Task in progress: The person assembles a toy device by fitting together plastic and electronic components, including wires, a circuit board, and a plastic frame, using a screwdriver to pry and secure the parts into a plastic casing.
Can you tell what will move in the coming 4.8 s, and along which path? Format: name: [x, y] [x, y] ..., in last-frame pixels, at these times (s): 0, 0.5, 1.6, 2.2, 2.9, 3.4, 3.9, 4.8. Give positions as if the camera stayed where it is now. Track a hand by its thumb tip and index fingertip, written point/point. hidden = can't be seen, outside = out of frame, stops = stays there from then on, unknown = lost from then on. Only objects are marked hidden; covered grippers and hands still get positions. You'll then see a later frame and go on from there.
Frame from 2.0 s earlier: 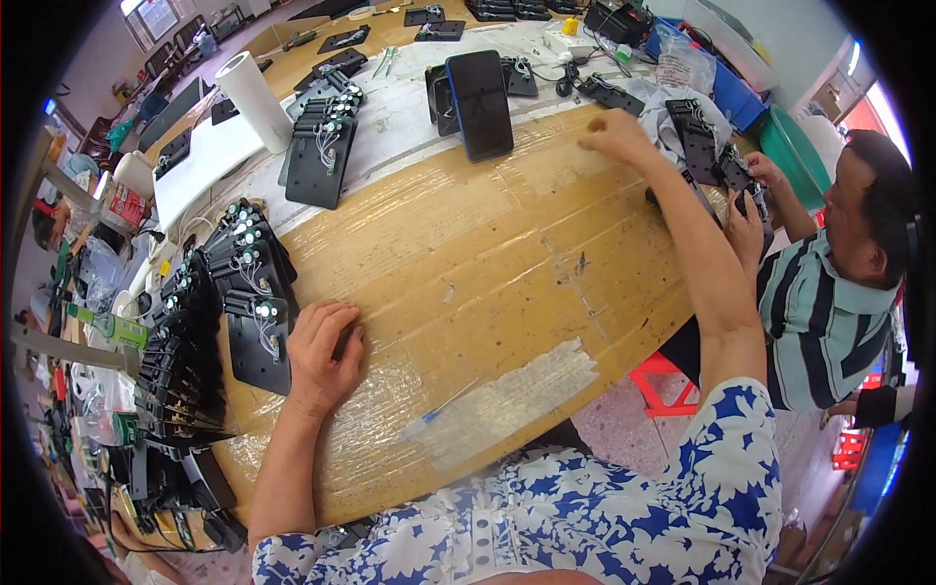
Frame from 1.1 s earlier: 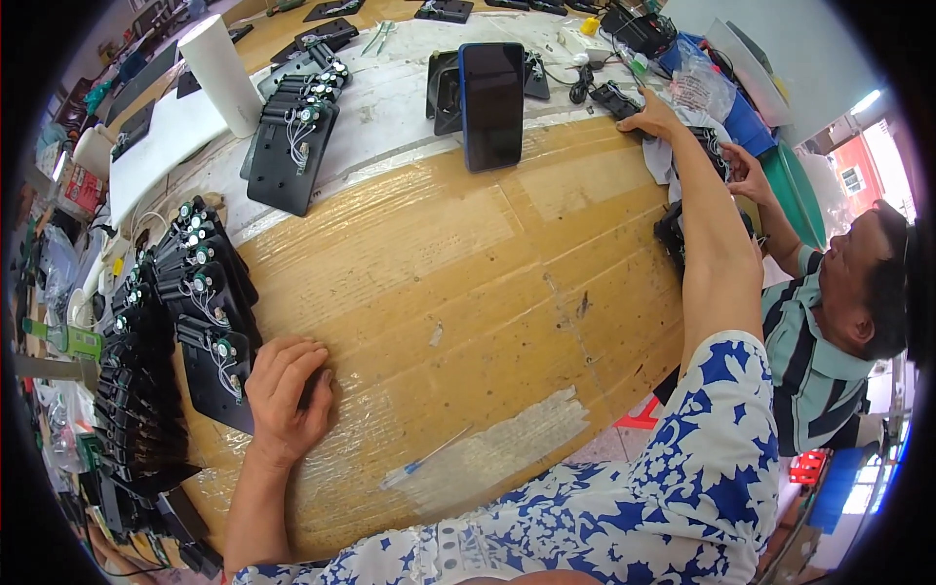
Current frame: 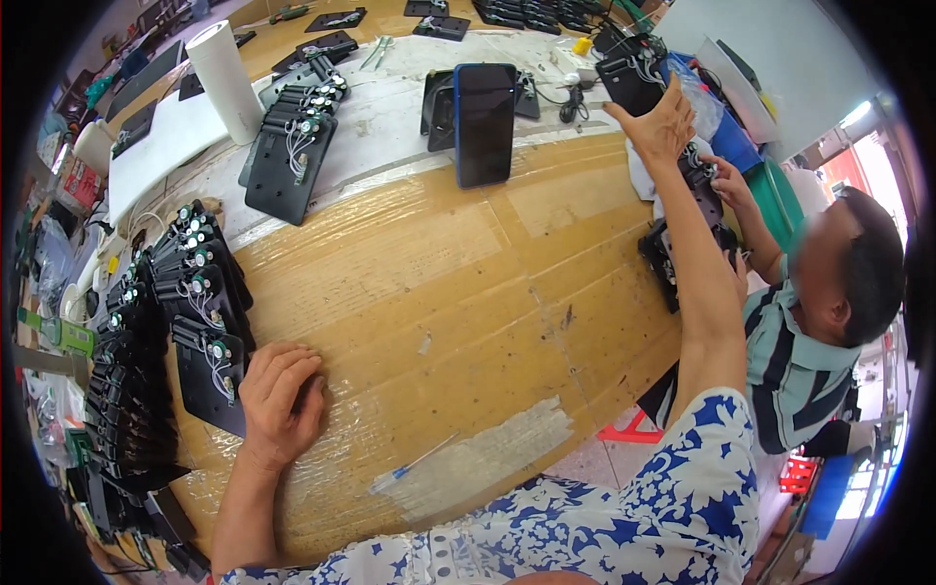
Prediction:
black plastic casing with wires: [632, 80] [448, 279] [418, 300] [419, 289] [617, 135] [604, 140] [614, 137] [614, 137]
black plastic casing with wires: [525, 95] [525, 95] [525, 95] [525, 95] [525, 95] [525, 95] [516, 92] [495, 72]
right hand: [610, 103]/[674, 72] [448, 316]/[529, 199] [435, 335]/[486, 220] [443, 320]/[489, 215] [603, 140]/[654, 134] [596, 133]/[641, 121] [494, 100]/[529, 97] [503, 77]/[540, 65]

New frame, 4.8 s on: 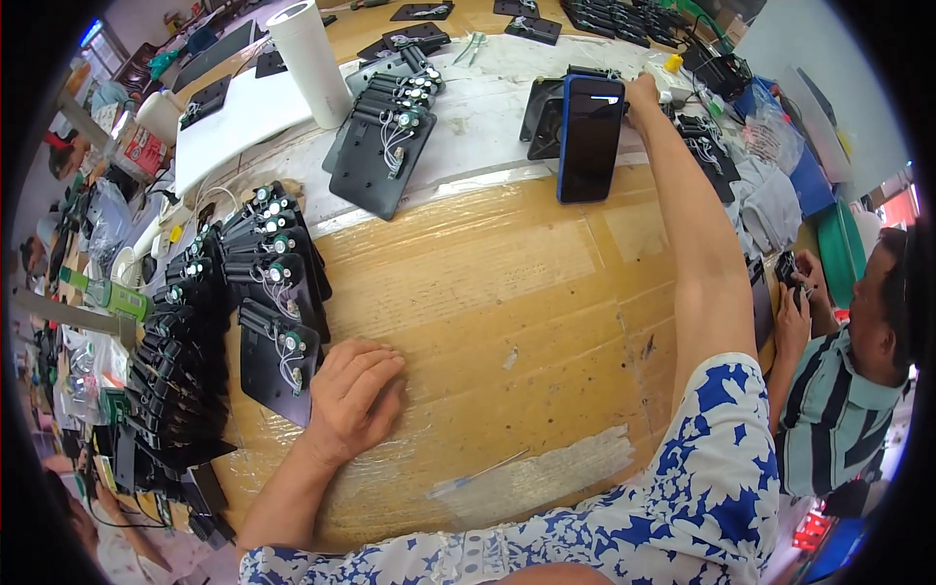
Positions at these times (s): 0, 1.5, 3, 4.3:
black plastic casing with wires: [603, 78] [652, 56] [640, 96] [634, 112]
left hand: [392, 383]/[396, 362] [394, 376]/[401, 358] [425, 401]/[428, 375] [429, 390]/[426, 350]
right hand: [607, 82]/[643, 74] [655, 67]/[675, 72] [633, 85]/[638, 91] [577, 402]/[580, 393]

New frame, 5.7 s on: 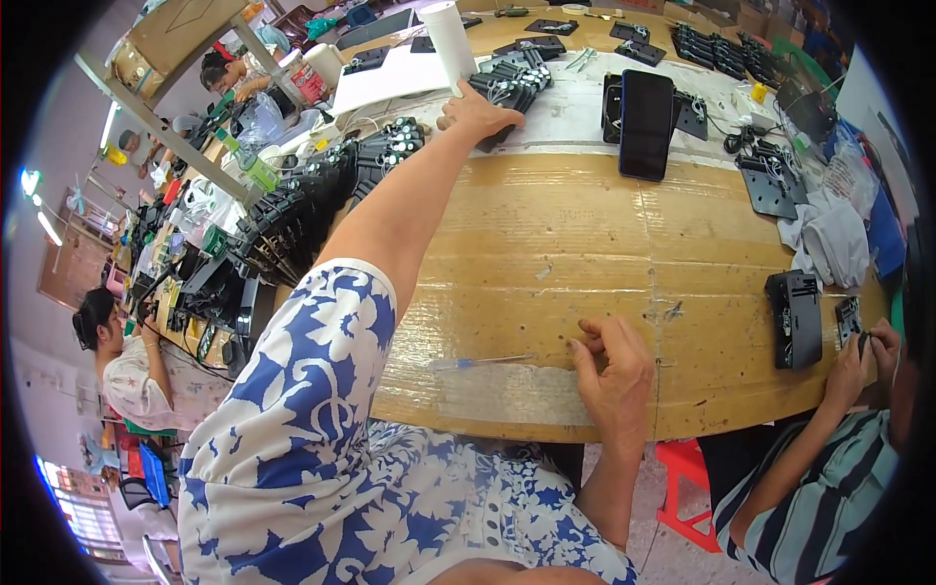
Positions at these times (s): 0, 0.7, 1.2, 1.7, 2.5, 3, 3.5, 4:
black plastic casing with wires: [497, 117] [525, 96] [530, 91] [529, 89] [534, 78] [500, 293] [472, 281] [486, 287]
left hand: [523, 126]/[458, 85] [560, 105]/[480, 80] [568, 104]/[482, 73] [555, 115]/[485, 74] [576, 94]/[485, 64] [534, 347]/[470, 208] [510, 338]/[441, 217] [502, 347]/[452, 232]
right hand: [582, 345]/[592, 330] [585, 347]/[593, 333] [588, 342]/[595, 326] [591, 338]/[596, 326] [596, 334]/[599, 324] [512, 361]/[549, 324] [481, 345]/[500, 330] [565, 328]/[552, 322]

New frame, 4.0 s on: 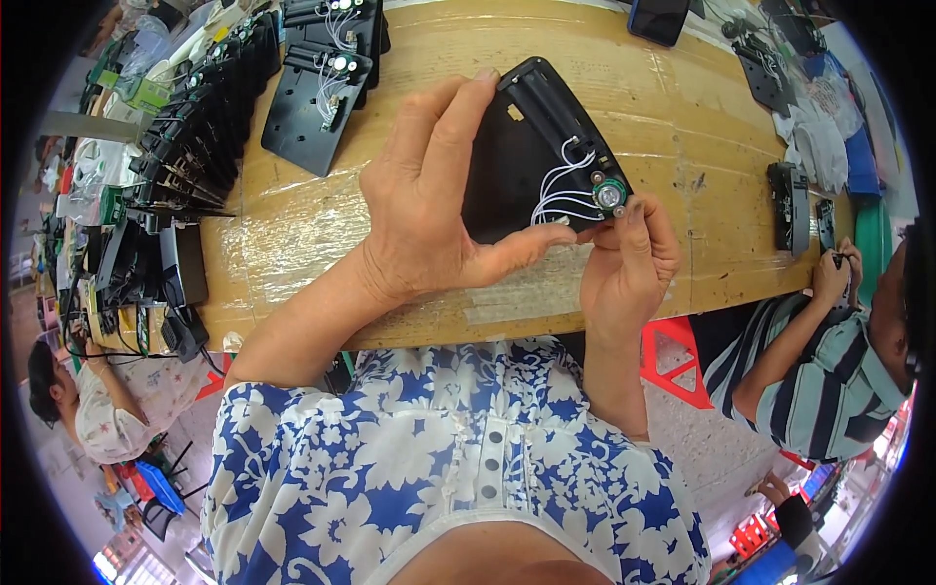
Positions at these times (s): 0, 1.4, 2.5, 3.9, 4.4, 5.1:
black plastic casing with wires: [538, 154] [527, 182] [537, 235] [518, 261] [529, 263] [544, 241]
left hand: [558, 232]/[496, 74] [520, 218]/[503, 74] [516, 181]/[539, 128] [548, 219]/[550, 199] [553, 229]/[555, 214] [533, 288]/[548, 224]
right hand: [636, 205]/[612, 196] [567, 264]/[595, 228] [566, 251]/[596, 239] [599, 196]/[575, 174] [589, 227]/[586, 206] [541, 276]/[615, 228]

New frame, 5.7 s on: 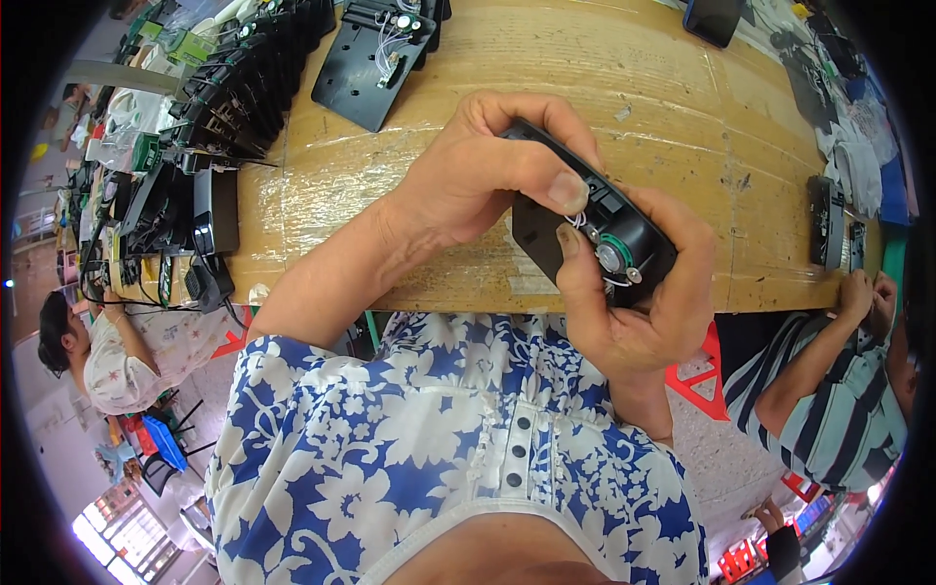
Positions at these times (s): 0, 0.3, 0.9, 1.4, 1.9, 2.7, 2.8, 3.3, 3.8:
black plastic casing with wires: [588, 216] [582, 222] [561, 248] [562, 247] [556, 241] [512, 132] [455, 87] [414, 50] [408, 25]
left hand: [561, 199]/[582, 170] [570, 174]/[589, 159] [563, 195]/[599, 169] [577, 175]/[595, 166] [584, 165]/[591, 161] [512, 202]/[437, 24] [469, 153]/[369, 18] [437, 80]/[339, 6] [454, 47]/outside
right hand: [577, 230]/[635, 185] [580, 217]/[640, 176] [613, 208]/[638, 158] [619, 196]/[618, 149] [614, 195]/[613, 149] [589, 167]/[562, 77] [519, 115]/[498, 62] [458, 71]/[483, 40] [509, 49]/[522, 29]

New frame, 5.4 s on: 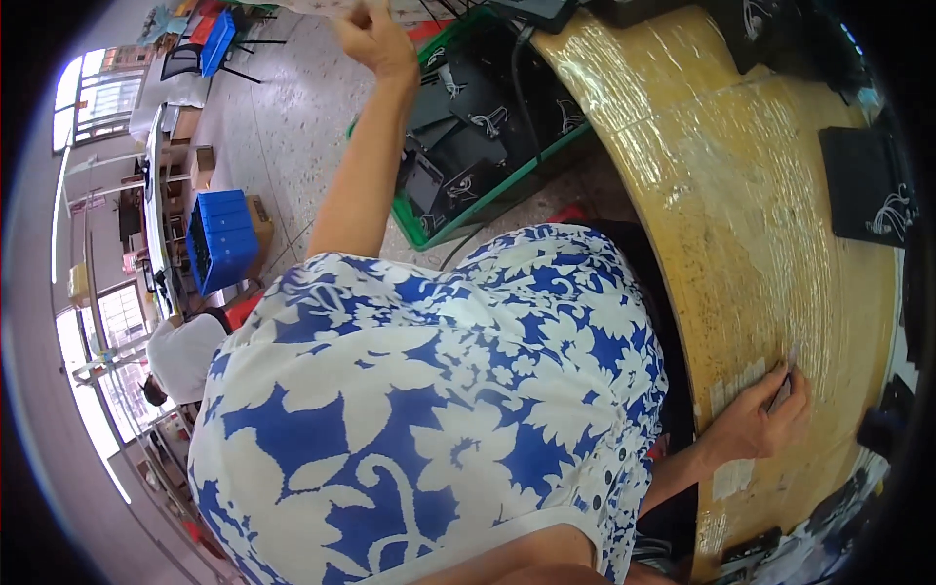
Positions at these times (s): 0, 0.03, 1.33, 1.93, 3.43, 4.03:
black plastic casing with wires: hidden hidden [286, 35] [793, 340] [750, 395] [736, 399]
screwdriver with clear and blue handle: [787, 373] [787, 366] [809, 382] hidden [815, 386] [815, 386]
left hand: [390, 5]/[365, 7] [387, 17]/[375, 23] [310, 61]/[320, 43] [727, 368]/[745, 354] [737, 375]/[790, 347] [737, 363]/[779, 350]
right hand: [786, 355]/[799, 353] [789, 356]/[801, 355] [807, 381]/[818, 374] [790, 432]/[813, 407] [760, 393]/[778, 400] [783, 435]/[795, 433]

